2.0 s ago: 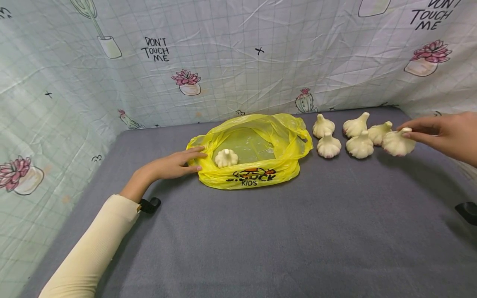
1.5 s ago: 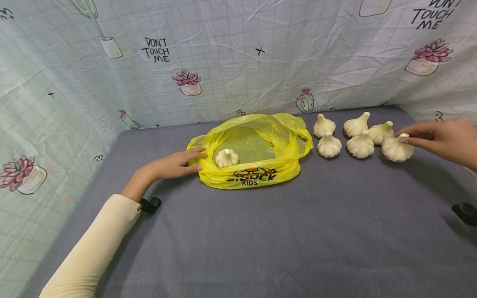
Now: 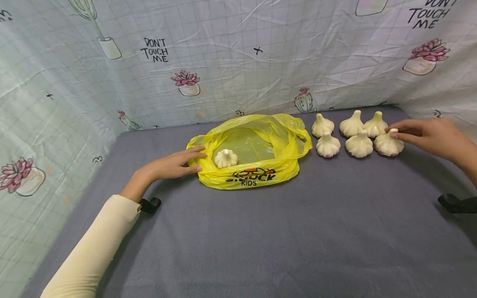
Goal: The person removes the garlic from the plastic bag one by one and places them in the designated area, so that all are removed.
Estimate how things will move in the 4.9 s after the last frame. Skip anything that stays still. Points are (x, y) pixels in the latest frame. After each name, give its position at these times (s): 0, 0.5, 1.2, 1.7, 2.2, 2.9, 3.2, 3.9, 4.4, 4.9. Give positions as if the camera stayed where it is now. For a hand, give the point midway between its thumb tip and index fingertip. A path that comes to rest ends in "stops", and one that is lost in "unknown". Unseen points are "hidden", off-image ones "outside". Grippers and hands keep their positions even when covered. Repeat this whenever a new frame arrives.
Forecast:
right hand: (392, 133) (379, 130) (330, 140) (307, 148) (289, 149) (265, 147) (252, 148) (226, 152) (219, 155) (221, 152)

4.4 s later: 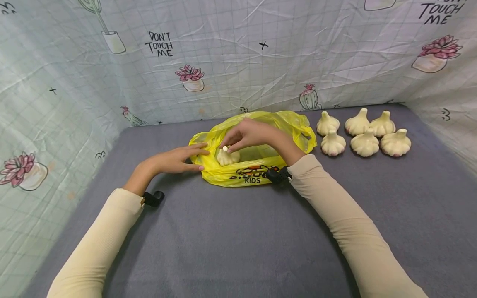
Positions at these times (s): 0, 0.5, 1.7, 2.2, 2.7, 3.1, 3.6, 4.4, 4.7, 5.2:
white garlic bulb: (228, 156) (229, 155) (259, 151) (262, 150) (269, 149) (277, 149) (303, 153) (350, 170) (355, 170) (358, 170)
right hand: (223, 152) (225, 149) (256, 147) (260, 145) (268, 144) (278, 143) (303, 149) (356, 166) (364, 166) (367, 166)

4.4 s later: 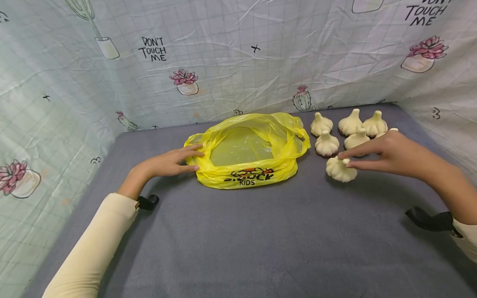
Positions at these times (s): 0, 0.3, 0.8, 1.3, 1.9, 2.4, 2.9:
white garlic bulb: (341, 169) (346, 169) (349, 169) (362, 166) (371, 166) (382, 167) (394, 165)
right hand: (346, 165) (353, 165) (356, 165) (366, 161) (377, 161) (390, 160) (398, 158)

